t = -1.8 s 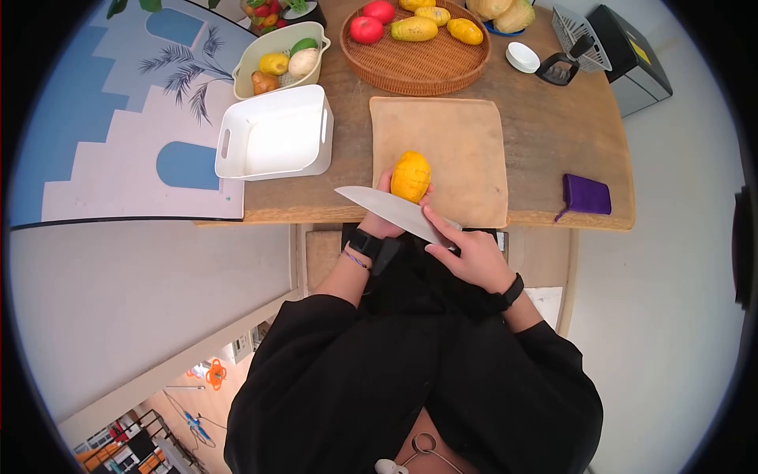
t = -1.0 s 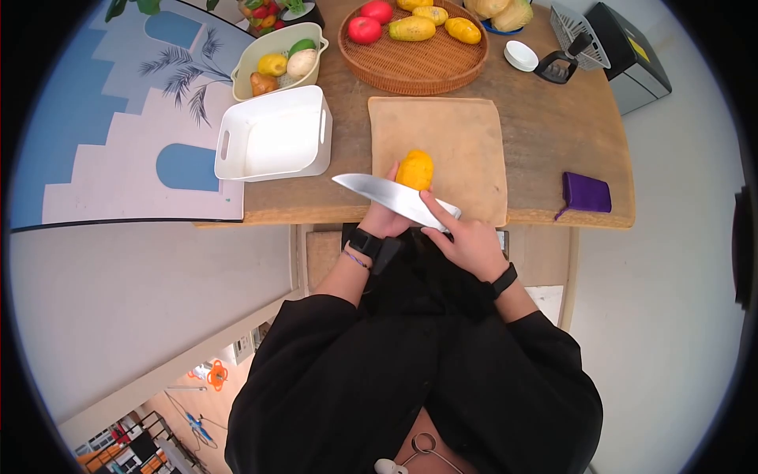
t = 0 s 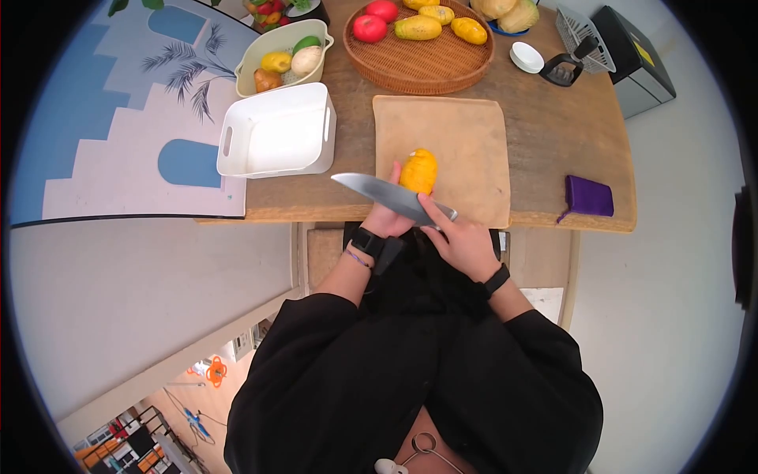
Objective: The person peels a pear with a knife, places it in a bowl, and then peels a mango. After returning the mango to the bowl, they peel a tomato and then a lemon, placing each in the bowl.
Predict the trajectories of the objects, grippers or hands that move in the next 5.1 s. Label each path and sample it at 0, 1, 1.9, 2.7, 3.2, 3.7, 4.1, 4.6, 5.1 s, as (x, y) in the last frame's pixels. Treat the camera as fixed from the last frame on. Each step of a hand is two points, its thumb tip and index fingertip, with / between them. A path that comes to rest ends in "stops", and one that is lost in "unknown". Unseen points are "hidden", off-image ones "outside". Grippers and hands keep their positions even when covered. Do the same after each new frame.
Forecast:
large kitchen knife: (398, 199) (400, 208) (446, 167) (395, 209) (452, 151) (398, 207) (446, 156) (401, 198) (404, 180)
right hand: (427, 232)/(420, 197) (432, 238)/(424, 203) (466, 203)/(472, 167) (425, 240)/(417, 205) (466, 193)/(476, 159) (428, 239)/(423, 202) (458, 195)/(467, 159) (433, 231)/(426, 195) (438, 220)/(440, 177)

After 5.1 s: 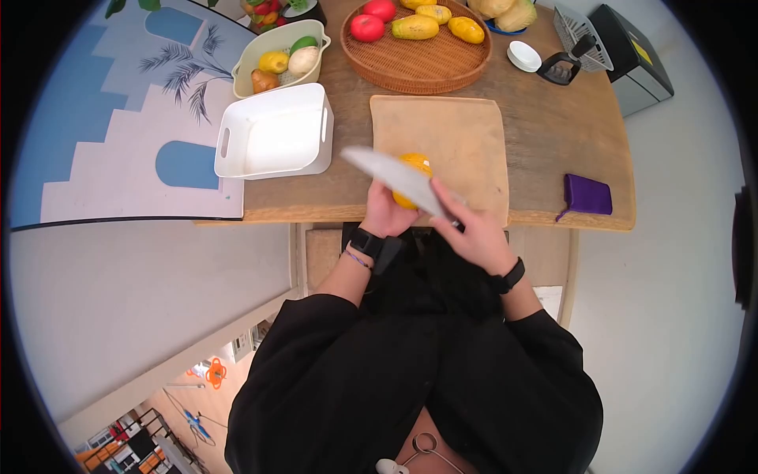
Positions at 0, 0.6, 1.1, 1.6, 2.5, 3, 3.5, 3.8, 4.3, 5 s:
large kitchen knife: (403, 180) (391, 201) (420, 169) (401, 186) (427, 162) (495, 146) (522, 156) (514, 155) (518, 153) (525, 149)
yellow mango: (411, 178) (407, 176) (404, 184) (410, 173) (411, 184) (395, 154) (273, 63) (278, 54) (277, 60) (272, 38)
left hand: (388, 162)/(423, 162) (385, 163)/(421, 166) (382, 162)/(418, 167) (383, 162)/(417, 166) (390, 161)/(423, 167) (371, 145)/(393, 139) (235, 63)/(255, 57) (251, 76)/(262, 72) (283, 78)/(263, 37) (283, 48)/(253, 31)
right hand: (437, 220)/(439, 177) (425, 231)/(416, 197) (450, 210)/(459, 169) (432, 219)/(430, 182) (456, 201)/(457, 161) (500, 192)/(516, 159) (521, 194)/(539, 169) (516, 194)/(533, 166) (518, 191)/(535, 166) (522, 188)/(535, 167)

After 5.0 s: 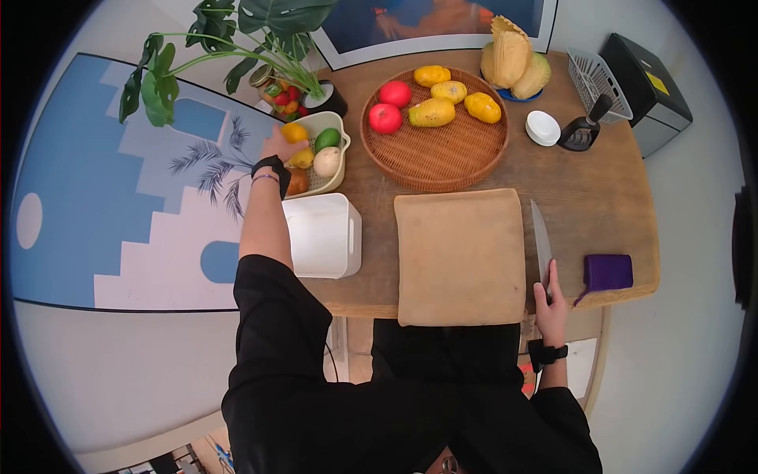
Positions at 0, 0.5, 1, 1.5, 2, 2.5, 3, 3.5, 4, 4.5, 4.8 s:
large kitchen knife: (542, 244) (542, 243) (552, 287) (551, 291) (554, 289) (552, 300) (486, 314) (494, 280) (472, 283) (468, 312) (480, 303)
yellow mango: (482, 107) (482, 107) (482, 107) (505, 115) (459, 283) (454, 289) (451, 301) (438, 307) (429, 297) (412, 283) (411, 283)
left hand: (306, 145)/(276, 124) (384, 127)/(378, 111) (486, 122)/(502, 98) (507, 132)/(514, 110) (468, 298)/(457, 266) (458, 307)/(449, 272) (455, 317)/(445, 288) (438, 320)/(429, 296) (419, 301)/(414, 287) (413, 289)/(396, 274) (419, 293)/(395, 273)
right hand: (537, 286)/(552, 261) (540, 285)/(555, 259) (543, 324)/(562, 300) (543, 327)/(563, 304) (543, 325)/(559, 305) (543, 330)/(551, 312) (494, 353)/(508, 323) (499, 321)/(514, 290) (483, 326)/(495, 294) (482, 350)/(492, 317) (495, 342)/(508, 310)

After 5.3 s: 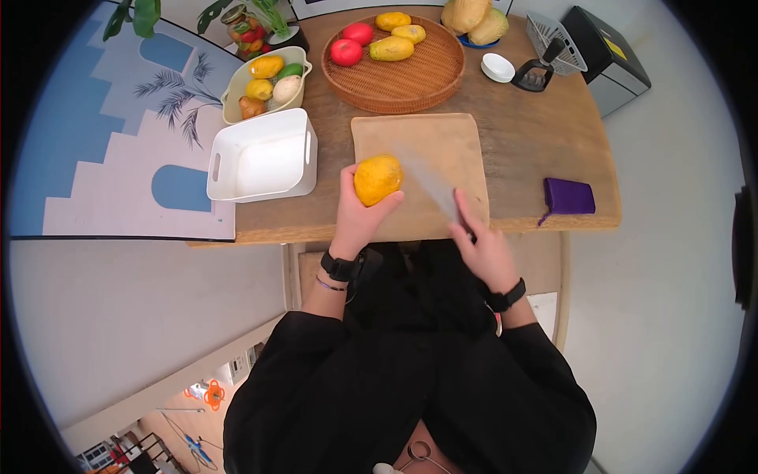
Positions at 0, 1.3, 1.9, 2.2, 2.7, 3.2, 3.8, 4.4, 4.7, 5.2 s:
large kitchen knife: (435, 188) (438, 162) (422, 175) (428, 173) (426, 177) (415, 185) (390, 178) (390, 202) (392, 199) (371, 213)
yellow mango: (378, 179) (376, 189) (375, 182) (372, 182) (383, 190) (385, 198) (370, 188) (385, 187) (383, 188) (391, 186)
left hand: (401, 195)/(373, 168) (368, 192)/(366, 165) (349, 171)/(384, 174) (344, 171)/(382, 172) (360, 173)/(390, 176) (374, 201)/(384, 180) (354, 183)/(378, 171) (364, 174)/(394, 168) (358, 175)/(388, 169) (369, 172)/(400, 177)
right hand: (451, 229)/(460, 190) (447, 215)/(461, 175) (434, 222)/(442, 184) (438, 221)/(444, 183) (447, 222)/(452, 189) (430, 232)/(432, 197) (410, 225)/(412, 185) (415, 236)/(417, 197) (417, 235)/(419, 196) (400, 240)/(392, 206)

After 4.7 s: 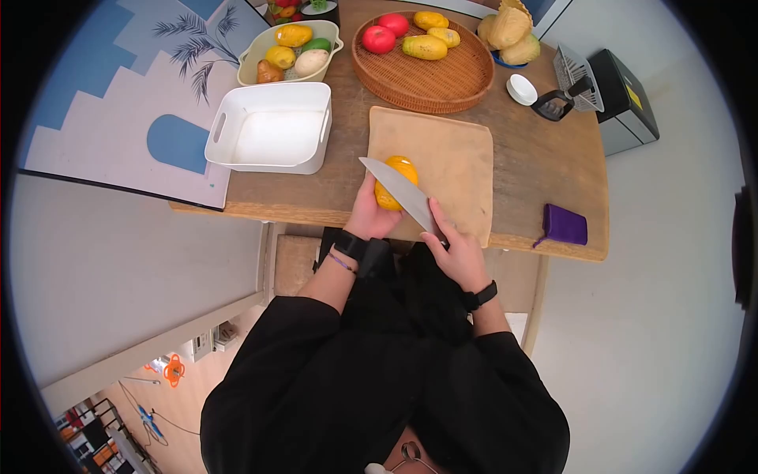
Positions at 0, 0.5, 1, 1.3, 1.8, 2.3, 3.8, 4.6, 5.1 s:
large kitchen knife: (406, 196) (382, 206) (392, 193) (424, 163) (390, 202) (398, 180) (410, 192) (428, 178) (410, 182)
left hand: (373, 164)/(404, 165) (384, 163)/(415, 175) (383, 166)/(413, 171) (390, 169)/(418, 176) (382, 163)/(418, 173) (387, 165)/(416, 171) (380, 164)/(413, 170) (387, 163)/(421, 173) (386, 165)/(418, 178)
right hand: (423, 237)/(434, 198) (406, 239)/(405, 203) (414, 229)/(417, 191) (440, 200)/(447, 166) (414, 238)/(416, 200) (421, 219)/(425, 181) (426, 233)/(437, 194) (443, 221)/(455, 185) (431, 222)/(439, 185)

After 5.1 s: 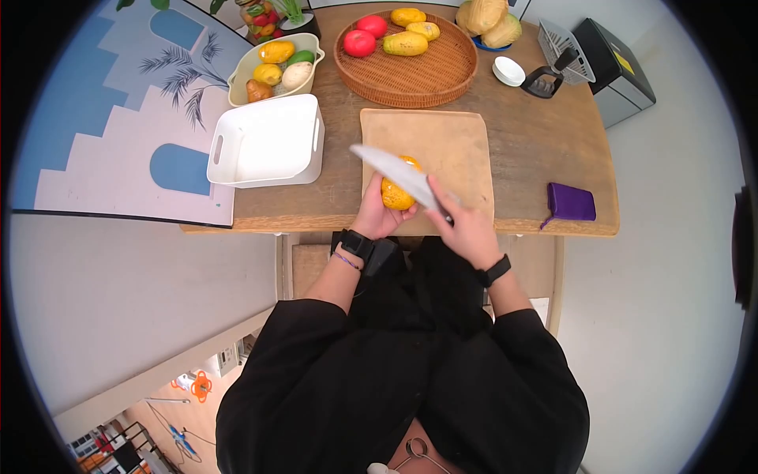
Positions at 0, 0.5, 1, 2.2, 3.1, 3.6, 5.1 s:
large kitchen knife: (404, 178) (412, 186) (416, 171) (435, 154) (407, 164) (395, 192) (397, 184)
right hand: (429, 215)/(432, 177) (436, 224)/(443, 187) (434, 208)/(440, 171) (456, 188)/(459, 160) (429, 204)/(432, 166) (426, 225)/(428, 185) (425, 219)/(427, 180)

